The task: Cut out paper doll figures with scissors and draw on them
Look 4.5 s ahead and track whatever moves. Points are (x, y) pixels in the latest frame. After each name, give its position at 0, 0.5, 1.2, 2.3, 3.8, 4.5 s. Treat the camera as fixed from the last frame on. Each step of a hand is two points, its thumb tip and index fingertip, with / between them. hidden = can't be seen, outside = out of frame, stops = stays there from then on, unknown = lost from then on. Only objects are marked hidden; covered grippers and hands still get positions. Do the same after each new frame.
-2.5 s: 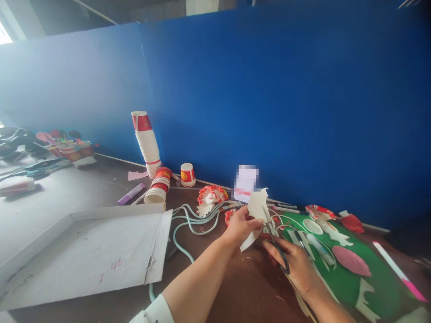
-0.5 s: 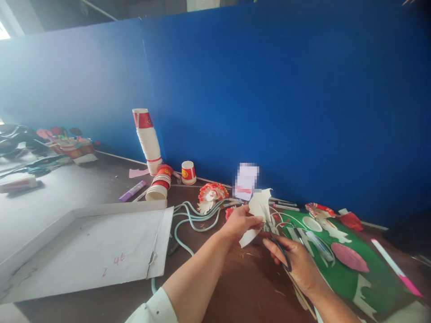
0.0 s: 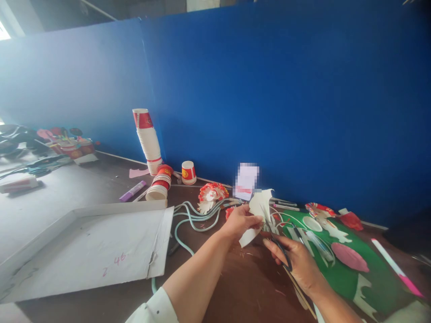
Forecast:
left hand: (265, 217)/(261, 213) (269, 218)/(264, 217) (269, 219)/(262, 220) (265, 216)/(257, 221) (269, 215)/(263, 215) (271, 219)/(268, 219)
right hand: (265, 240)/(259, 234) (266, 238)/(259, 233) (266, 239)/(259, 235) (266, 239)/(260, 235) (268, 238)/(260, 233) (268, 238)/(274, 254)

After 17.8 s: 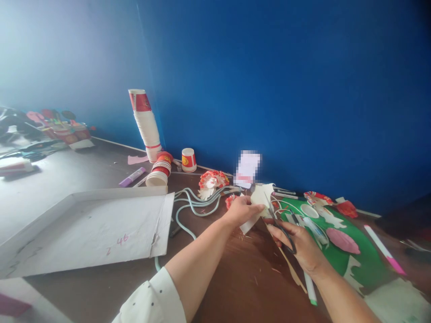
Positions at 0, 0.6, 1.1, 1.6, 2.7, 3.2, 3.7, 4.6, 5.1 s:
right hand: (268, 226)/(263, 222) (268, 226)/(263, 222) (269, 227)/(264, 225) (268, 227)/(264, 225) (270, 224)/(266, 223) (270, 225)/(268, 229) (270, 225)/(266, 226) stops

